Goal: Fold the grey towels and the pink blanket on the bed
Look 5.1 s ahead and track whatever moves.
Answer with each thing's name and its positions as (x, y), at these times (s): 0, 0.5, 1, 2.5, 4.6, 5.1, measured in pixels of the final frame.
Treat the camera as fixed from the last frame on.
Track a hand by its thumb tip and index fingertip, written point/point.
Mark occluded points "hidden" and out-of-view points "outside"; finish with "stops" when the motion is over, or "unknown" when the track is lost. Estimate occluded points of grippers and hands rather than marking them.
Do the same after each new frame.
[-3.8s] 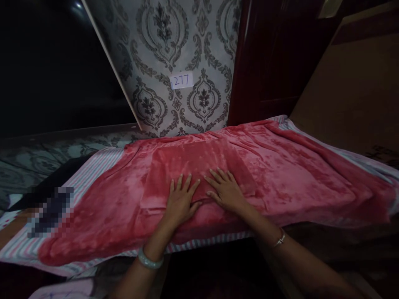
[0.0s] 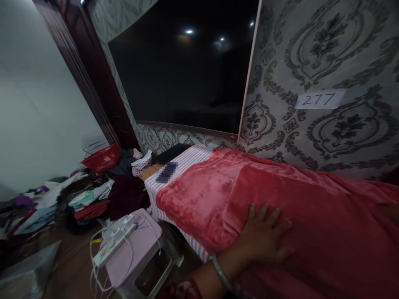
folded pink blanket: (309, 220) (311, 220) (284, 215) (281, 213) (284, 207) (287, 211)
left hand: (301, 255)/(294, 222) (297, 253)/(292, 219) (282, 239)/(287, 217) (255, 163)/(250, 166) (241, 181)/(238, 175) unknown

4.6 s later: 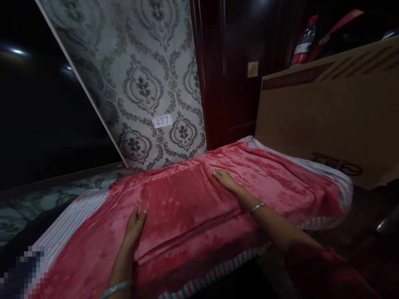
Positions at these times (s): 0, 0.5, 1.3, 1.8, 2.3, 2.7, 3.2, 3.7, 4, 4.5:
folded pink blanket: (180, 203) (184, 204) (182, 203) (184, 202) (183, 207) (183, 209) (186, 215) (183, 214) stops
right hand: (213, 174)/(211, 178) (222, 182)/(219, 175) (239, 209)/(229, 199) (237, 215)/(229, 198) (244, 219)/(231, 206) (242, 216)/(232, 203) (180, 211)/(170, 201) (180, 191)/(177, 184) (179, 191)/(177, 183) (157, 210)/(151, 202)

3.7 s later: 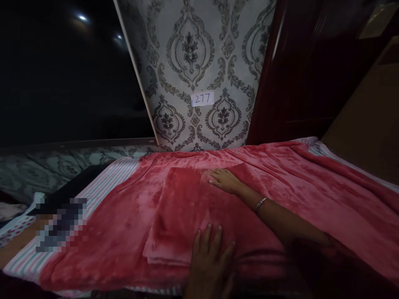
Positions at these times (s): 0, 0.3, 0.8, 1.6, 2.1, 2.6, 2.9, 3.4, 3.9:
left hand: (229, 266)/(233, 242) (224, 270)/(232, 245) (204, 259)/(203, 235) (183, 250)/(184, 229) (179, 245)/(181, 225) (178, 243)/(180, 224) (200, 220)/(203, 204) (231, 234)/(235, 212) (262, 206)/(266, 195)
right hand: (208, 182)/(205, 173) (208, 182)/(205, 172) (182, 196)/(176, 184) (169, 207)/(163, 194) (168, 183)/(168, 176) (225, 192)/(223, 179) (242, 179)/(240, 167) (239, 176)/(237, 167) (244, 227)/(235, 211)

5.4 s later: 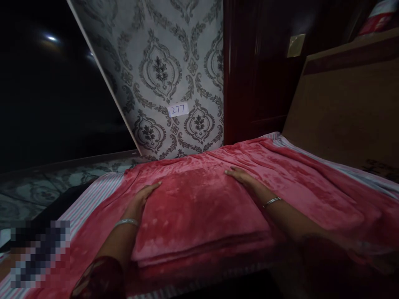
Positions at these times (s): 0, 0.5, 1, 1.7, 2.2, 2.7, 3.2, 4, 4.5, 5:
folded pink blanket: (196, 208) (196, 205) (188, 164) (198, 209) (198, 210) (197, 212) (195, 214) (195, 211) (196, 212) (195, 215)
right hand: (225, 170)/(229, 167) (223, 168)/(225, 166) (234, 162)/(235, 154) (253, 205)/(247, 194) (235, 192)/(227, 185) (202, 185)/(197, 176) (205, 175)/(203, 170) (181, 180)/(180, 176) (175, 186)/(171, 179) (157, 192)/(154, 187)

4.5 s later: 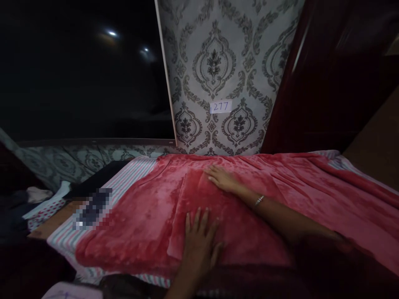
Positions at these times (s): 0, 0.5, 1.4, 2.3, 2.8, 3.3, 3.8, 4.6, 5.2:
left hand: (214, 239)/(218, 219) (204, 240)/(208, 218) (206, 227)/(209, 210) (266, 183)/(265, 174) (269, 184)/(268, 174) (244, 183)/(245, 174) (243, 180)/(242, 171) (217, 179)/(218, 173) (213, 176)/(211, 167)
right hand: (207, 180)/(202, 172) (187, 181)/(184, 176) (242, 219)/(231, 199) (248, 228)/(237, 205) (247, 228)/(237, 206) (247, 229)/(236, 207) (247, 228)/(237, 207) (219, 233)/(208, 210) (220, 228)/(209, 209)

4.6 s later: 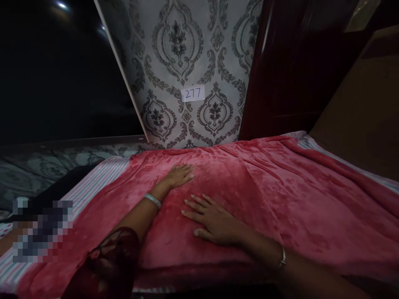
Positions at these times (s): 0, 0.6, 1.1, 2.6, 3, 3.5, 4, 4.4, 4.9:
left hand: (193, 176)/(195, 168) (188, 173)/(187, 164) (199, 200)/(195, 182) (194, 223)/(190, 202) (155, 210)/(149, 194) (188, 174)/(185, 166) (174, 172)/(168, 168) (176, 170)/(172, 161) (182, 177)/(180, 168)
right hand: (192, 237)/(181, 213) (192, 232)/(183, 212) (226, 186)/(224, 173) (241, 222)/(240, 201) (242, 207)/(238, 191) (217, 172)/(217, 164) (219, 172)/(218, 165) (217, 171)/(217, 164) (199, 175)/(200, 167)

